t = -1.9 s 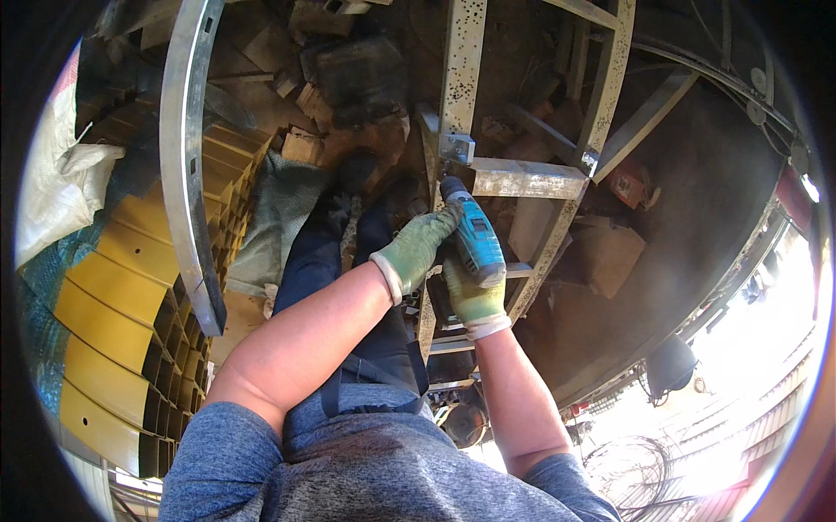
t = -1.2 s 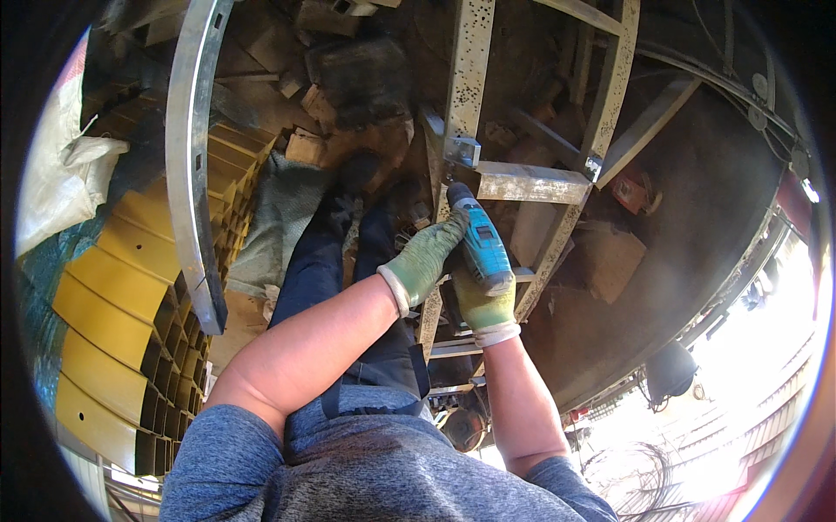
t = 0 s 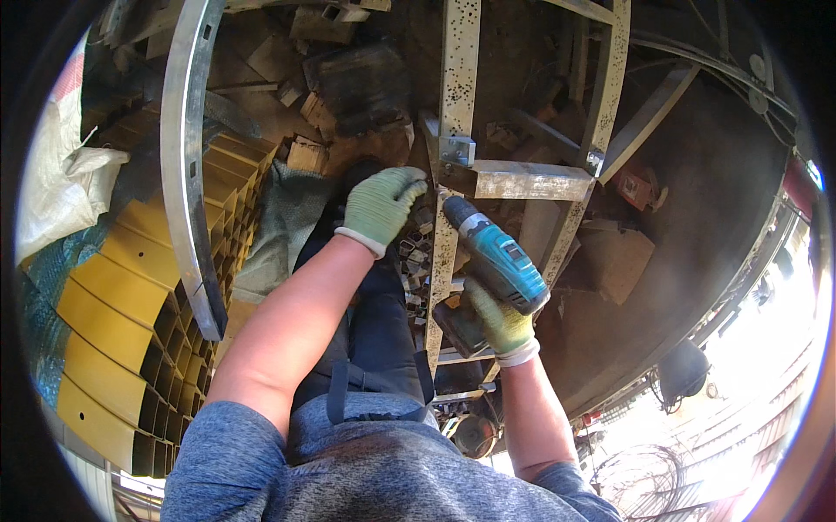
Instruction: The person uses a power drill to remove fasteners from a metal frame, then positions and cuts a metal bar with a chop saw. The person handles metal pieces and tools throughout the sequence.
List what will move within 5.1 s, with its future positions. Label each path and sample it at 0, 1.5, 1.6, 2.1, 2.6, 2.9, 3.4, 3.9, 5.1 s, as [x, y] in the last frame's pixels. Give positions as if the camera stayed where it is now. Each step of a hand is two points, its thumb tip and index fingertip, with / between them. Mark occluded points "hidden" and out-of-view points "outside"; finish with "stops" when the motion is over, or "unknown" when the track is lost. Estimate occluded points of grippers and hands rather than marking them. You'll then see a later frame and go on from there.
teal cordless power drill: [500, 261] [488, 240] [488, 240] [483, 235] [484, 241] [485, 243] [493, 259] [478, 287] [595, 243]
left hand: [421, 188]/[421, 175] [440, 234]/[447, 210] [441, 234]/[449, 210] [440, 233]/[447, 208] [442, 237]/[449, 212] [441, 239]/[449, 216] [434, 171]/[441, 193] [424, 160]/[430, 169] [498, 77]/[501, 68]
right hand: [463, 289]/[467, 265] [453, 259]/[461, 242] [453, 259]/[460, 242] [452, 250]/[460, 235] [460, 254]/[461, 244] [461, 257]/[463, 246] [465, 276]/[465, 266] [454, 314]/[466, 282] [574, 242]/[571, 239]

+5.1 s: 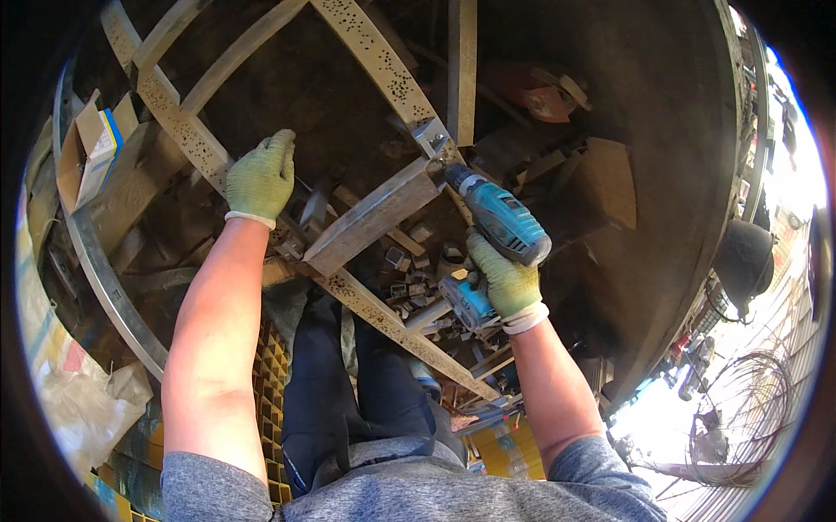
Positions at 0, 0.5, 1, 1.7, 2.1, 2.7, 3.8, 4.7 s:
teal cordless power drill: [502, 219] [498, 214] [497, 216] [500, 221] [517, 247] [513, 225] [507, 215] [503, 214]
left hand: [290, 147]/[290, 134] [290, 149]/[290, 135] [294, 150]/[294, 136] [295, 145]/[291, 136] [286, 132]/[290, 120] [377, 193]/[376, 182] [391, 217]/[394, 191] [395, 213]/[397, 192]
right hand: [469, 239]/[469, 235] [472, 246]/[472, 215] [471, 250]/[475, 220] [477, 248]/[478, 217] [485, 277]/[490, 246] [483, 255]/[487, 227] [480, 244]/[486, 214] [483, 250]/[485, 219]

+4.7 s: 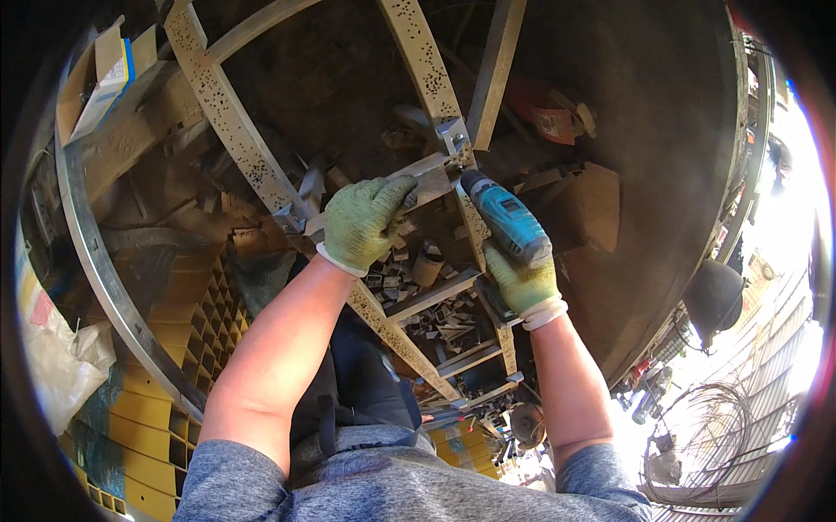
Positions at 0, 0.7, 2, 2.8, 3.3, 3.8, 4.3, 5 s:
teal cordless power drill: [507, 219] [507, 224] [415, 385] [399, 368] [399, 360] [414, 352] [419, 309] [428, 267]
short square metal tube: [387, 198] [385, 198] [378, 202] [378, 202] [382, 205] [366, 237] [238, 237] [255, 182]
left hand: [405, 202]/[412, 181] [406, 219]/[412, 176] [316, 280]/[330, 288] [44, 156]/[60, 134] [359, 231]/[342, 168] [327, 284]/[319, 242] [252, 277]/[226, 258] [249, 210]/[236, 199]
right hand: [483, 251]/[488, 222] [483, 256]/[491, 230] [415, 395]/[407, 372] [407, 365]/[406, 343] [399, 367]/[402, 340] [407, 364]/[412, 342] [417, 330]/[420, 307] [414, 291]/[417, 276]

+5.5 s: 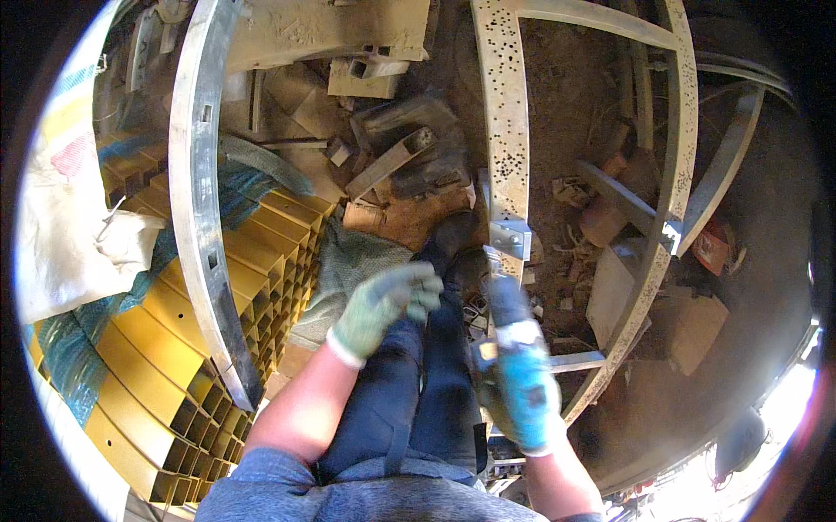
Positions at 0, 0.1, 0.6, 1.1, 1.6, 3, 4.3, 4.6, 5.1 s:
teal cordless power drill: [522, 372] [455, 361] [400, 231] [404, 181] [416, 188] hidden hidden hidden hidden
left hand: [407, 284]/[421, 261] [408, 352]/[435, 298] [407, 249]/[407, 218] [391, 200]/[400, 172] [336, 300]/[336, 266] [544, 440]/[565, 414] [469, 488]/[476, 480] [457, 501]/[461, 494] [438, 499]/[436, 494]
right hand: [479, 390]/[490, 352] [451, 392]/[457, 340] [432, 348]/[436, 314] [447, 350]/[452, 317] [514, 431]/[528, 402] [340, 459]/[339, 446] [349, 488]/[347, 478] [373, 503]/[371, 497] [390, 505]/[389, 498]

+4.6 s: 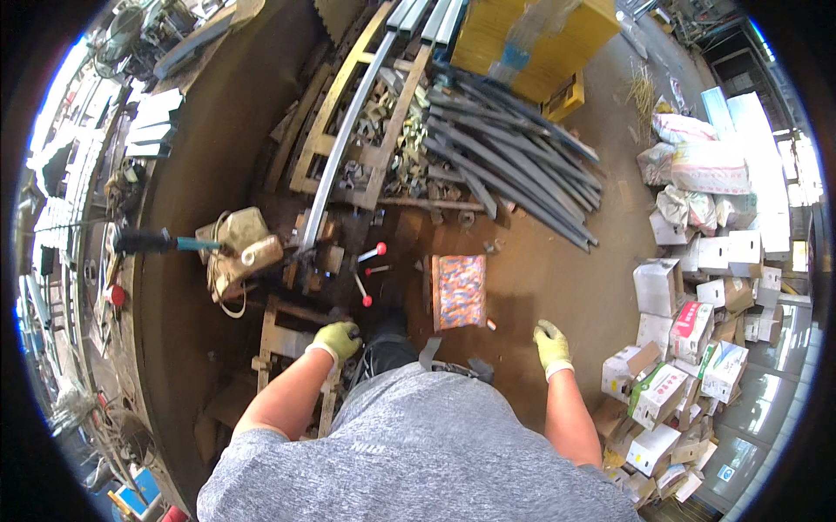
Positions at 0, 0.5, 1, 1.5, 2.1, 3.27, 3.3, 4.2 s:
long silver square metal bar: [345, 130] [345, 130] [345, 130] [345, 130] [345, 130] [345, 130] [345, 130] [330, 142]
left hand: [360, 342]/[356, 332] [402, 325]/[408, 320] [405, 338]/[410, 325] [391, 345]/[392, 331] [373, 325]/[368, 322] [377, 348]/[369, 347] [382, 342]/[374, 341] [389, 269]/[377, 262]
right hand: [532, 335]/[535, 327] [514, 309]/[512, 303] [521, 273]/[522, 266] [490, 227]/[490, 226] [398, 214]/[398, 215] [410, 183]/[403, 181] [411, 177]/[405, 175] [329, 146]/[323, 154]

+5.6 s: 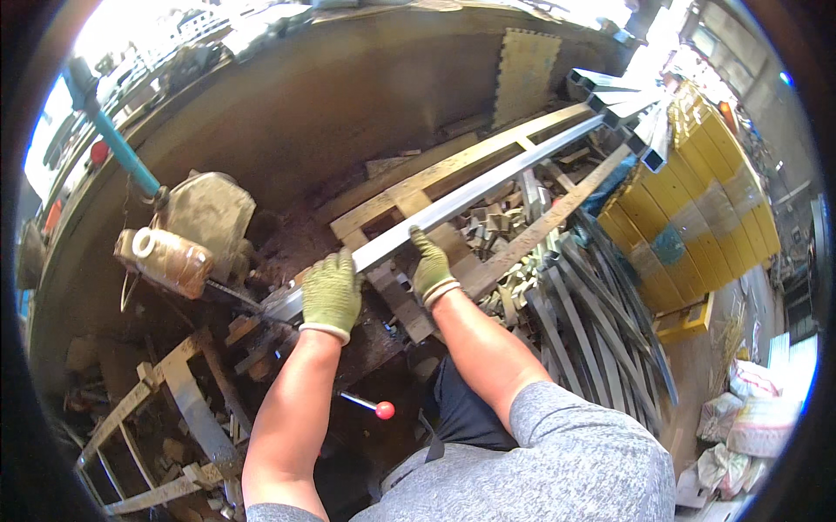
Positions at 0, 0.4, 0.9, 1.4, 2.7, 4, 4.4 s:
long silver square metal bar: [457, 201] [460, 199] [462, 211] [473, 220] [328, 285] [240, 347] [192, 387]
left hand: [358, 281]/[348, 251] [371, 271]/[360, 250] [387, 281]/[371, 261] [322, 329]/[322, 310] [187, 405]/[180, 378] [215, 387]/[205, 360] [166, 419]/[157, 401]
right hand: [412, 227]/[404, 233] [437, 221]/[419, 221] [458, 222]/[432, 220] [448, 241]/[415, 235] [408, 252]/[400, 215] [395, 258]/[379, 231] [412, 246]/[397, 218]

